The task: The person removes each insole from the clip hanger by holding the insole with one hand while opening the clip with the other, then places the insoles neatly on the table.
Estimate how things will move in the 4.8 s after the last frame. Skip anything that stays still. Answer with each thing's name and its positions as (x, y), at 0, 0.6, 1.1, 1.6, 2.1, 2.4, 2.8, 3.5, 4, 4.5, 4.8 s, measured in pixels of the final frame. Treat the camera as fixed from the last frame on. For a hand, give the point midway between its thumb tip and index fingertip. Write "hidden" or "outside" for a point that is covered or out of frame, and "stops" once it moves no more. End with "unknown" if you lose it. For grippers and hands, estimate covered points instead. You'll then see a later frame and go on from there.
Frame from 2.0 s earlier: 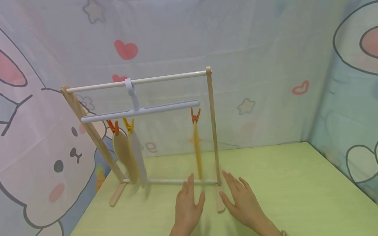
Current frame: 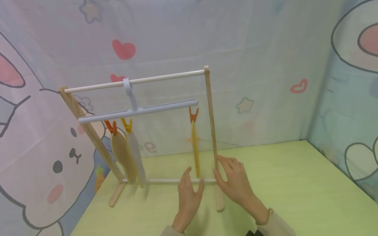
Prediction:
right hand: (212, 160) (211, 154) (210, 148) (209, 145) (209, 142) (208, 140) (206, 137) (202, 133) (200, 129) (198, 125) (197, 123)

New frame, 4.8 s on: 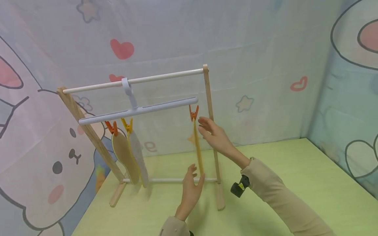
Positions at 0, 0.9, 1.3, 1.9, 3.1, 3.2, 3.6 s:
right hand: (197, 123) (195, 118) (194, 117) (194, 113) stops

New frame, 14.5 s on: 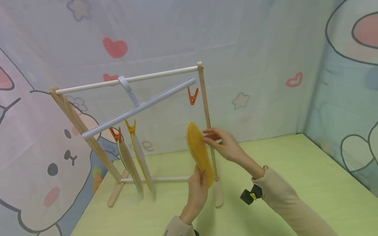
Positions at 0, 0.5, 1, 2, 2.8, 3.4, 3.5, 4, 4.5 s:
yellow fleece insole: (200, 153) (204, 155) (208, 156) (216, 158) (230, 161) (243, 165) (245, 166) (253, 170) (255, 174)
left hand: (204, 165) (207, 167) (208, 168) (209, 165) (206, 167) (203, 170) (203, 170) (201, 172) (201, 173)
right hand: (201, 135) (204, 135) (208, 137) (222, 140) (232, 141) (242, 144) (244, 144) (250, 147) (251, 150)

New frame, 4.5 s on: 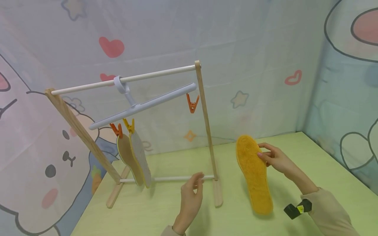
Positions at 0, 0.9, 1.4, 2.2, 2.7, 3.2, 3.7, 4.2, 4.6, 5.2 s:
yellow fleece insole: (254, 173) (255, 176) (256, 177) (255, 178) stops
right hand: (251, 149) (251, 151) (251, 150) (251, 152) (251, 154) (251, 156) (249, 157) (249, 159) stops

